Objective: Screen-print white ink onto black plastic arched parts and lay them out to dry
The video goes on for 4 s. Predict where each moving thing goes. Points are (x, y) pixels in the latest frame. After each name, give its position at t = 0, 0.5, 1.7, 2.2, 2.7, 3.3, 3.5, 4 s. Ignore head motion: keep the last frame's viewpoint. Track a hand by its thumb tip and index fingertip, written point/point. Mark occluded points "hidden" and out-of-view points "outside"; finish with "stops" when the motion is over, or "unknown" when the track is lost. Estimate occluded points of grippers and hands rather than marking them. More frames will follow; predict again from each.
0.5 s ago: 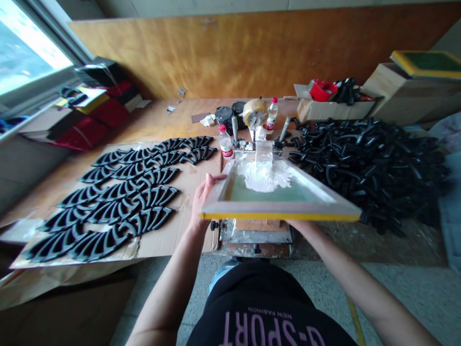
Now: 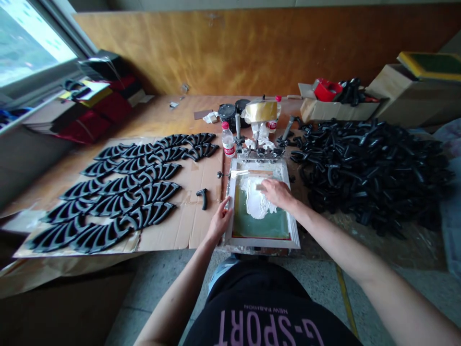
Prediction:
screen-printing frame with yellow edge: (261, 204) (261, 204) (291, 151) (291, 151) (267, 200) (262, 203) (262, 203) (268, 195)
ink-covered squeegee: (264, 187) (267, 210) hidden hidden (265, 161) (267, 209) (265, 208) (263, 159)
left hand: (233, 209)/(228, 199) (232, 208)/(226, 200) (214, 201)/(218, 212) unknown
right hand: (263, 192)/(261, 190) (265, 210)/(260, 209) (300, 202)/(289, 201) (280, 202)/(270, 195) (293, 186)/(289, 185) (268, 212)/(264, 215) (267, 210)/(260, 210) (295, 152)/(297, 148)

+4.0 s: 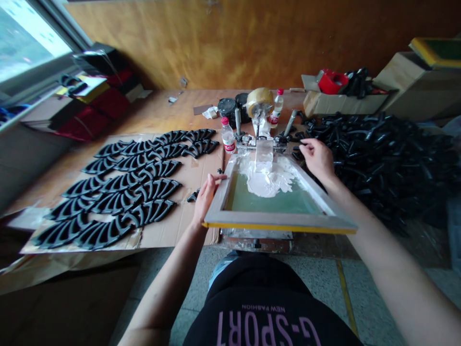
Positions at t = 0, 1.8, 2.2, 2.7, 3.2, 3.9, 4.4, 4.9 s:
screen-printing frame with yellow edge: (269, 192) (266, 197) (262, 201) (262, 201) (280, 174) (295, 143) (295, 143) (268, 198)
ink-covered squeegee: (264, 154) (264, 154) (262, 187) (267, 209) (266, 130) stops
black plastic arched part: hidden hidden hidden hidden (263, 200) (189, 214) stops
left hand: (212, 175)/(226, 177) (222, 191)/(230, 189) (233, 207)/(230, 200) (232, 206)/(230, 200) (207, 159)/(223, 161) (202, 211)/(206, 218) (202, 194)/(203, 203) (221, 188)/(229, 187)
right hand: (298, 149)/(299, 144) (293, 190)/(287, 185) (264, 191)/(261, 191) (269, 210)/(262, 210) (299, 160)/(300, 162) (309, 203)/(302, 195) (280, 193)/(287, 193) (291, 186)/(287, 182)

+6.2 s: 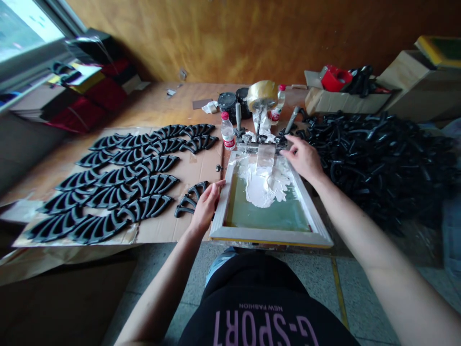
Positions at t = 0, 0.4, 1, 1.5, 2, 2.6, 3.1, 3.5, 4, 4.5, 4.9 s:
screen-printing frame with yellow edge: (267, 196) (288, 145) (288, 145) (288, 145) (288, 145) (288, 145) (288, 145) (288, 145) (288, 145) (267, 191) (260, 199)
ink-covered squeegee: (266, 157) (266, 157) (266, 157) (266, 157) (266, 157) (266, 157) (266, 157) (266, 157) (266, 157) (266, 157) (263, 180)
roll of tan tape: (262, 95) (260, 106) (260, 106) (260, 106) (260, 106) (260, 106) (260, 106) (260, 106) (260, 106) (262, 97) (263, 103)
black plastic arched part: (204, 186) (204, 186) (204, 186) (204, 186) (204, 186) (204, 186) (214, 157) (207, 154) (211, 157) stops
black plastic arched part: (197, 191) (197, 191) (197, 191) (197, 191) (197, 191) (196, 190) (207, 157) (201, 154) (204, 158) stops
black plastic arched part: (191, 198) (191, 198) (191, 198) (191, 198) (191, 198) (190, 194) (199, 158) (193, 155) (197, 159) stops
black plastic arched part: (184, 209) (184, 209) (184, 209) (184, 209) (184, 209) (183, 202) (191, 161) (184, 157) (191, 161) stops
black plastic arched part: hidden (263, 198) (182, 221) (183, 216) (182, 216) (179, 212) (185, 166) (178, 162) (184, 163) stops
left hand: (217, 185)/(225, 183) (233, 173)/(239, 174) (187, 214)/(195, 220) (189, 215)/(194, 219) (187, 219)/(191, 220) (185, 214)/(187, 213) (188, 185)/(191, 182) (191, 188)/(193, 184) (193, 176)/(196, 175) (215, 177)/(225, 177) (231, 200)/(229, 194)
right hand: (285, 153)/(287, 141) (269, 197)/(270, 200) (309, 189)/(312, 193) (270, 200)/(271, 198) (198, 216)/(197, 204) (186, 213)/(191, 204) (190, 169)/(198, 163) (183, 172)/(187, 161) (247, 217)/(245, 196) (304, 175)/(299, 171) (261, 186)/(260, 185)

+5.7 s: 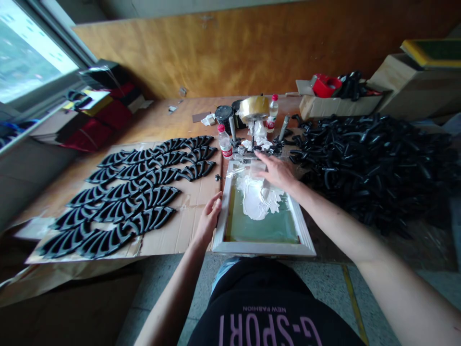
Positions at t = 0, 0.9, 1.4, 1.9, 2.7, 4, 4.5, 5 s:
screen-printing frame with yellow edge: (262, 206) (274, 152) (274, 152) (262, 203) (260, 206) (248, 151) (248, 151) (264, 202)
ink-covered squeegee: (258, 168) (259, 139) (259, 139) (259, 139) (260, 213) hidden hidden (258, 166)
black plastic arched part: hidden (318, 172) (274, 199) hidden hidden hidden (193, 221) (193, 221)
right hand: (263, 169)/(261, 153) (305, 182)/(305, 185) (280, 200)/(274, 194) (295, 189)/(288, 190) (265, 213)/(259, 214) (316, 197)/(310, 195) (279, 197)/(285, 197) (294, 190)/(290, 188)

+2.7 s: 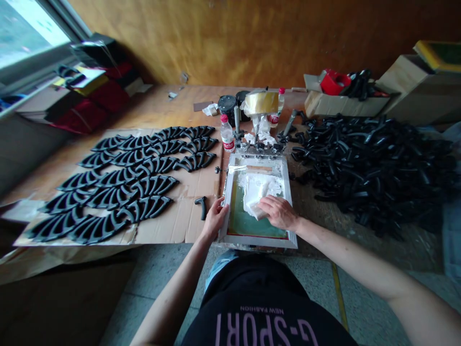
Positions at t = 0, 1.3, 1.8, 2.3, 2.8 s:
screen-printing frame with yellow edge: (259, 201) (250, 145) (250, 145) (264, 198) (258, 199)
ink-covered squeegee: (261, 208) hidden hidden (262, 160) (257, 198)
right hand: (265, 208)/(259, 209) (316, 196)/(310, 193) (279, 193)/(285, 194) (295, 187)/(291, 185) (262, 198)/(258, 200)

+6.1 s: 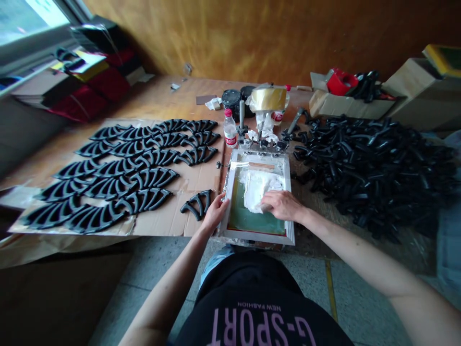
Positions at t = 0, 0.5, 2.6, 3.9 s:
screen-printing frame with yellow edge: (258, 196) (260, 198) (264, 196) (270, 191)
ink-covered squeegee: (267, 204) (264, 169) (267, 152) (267, 152)
left hand: (229, 200)/(227, 195) (227, 195)/(225, 188) (218, 186)/(227, 184) (209, 168)/(224, 172)
right hand: (266, 205)/(262, 207) (261, 175)/(258, 160) (297, 174)/(293, 171) (296, 144)/(296, 138)

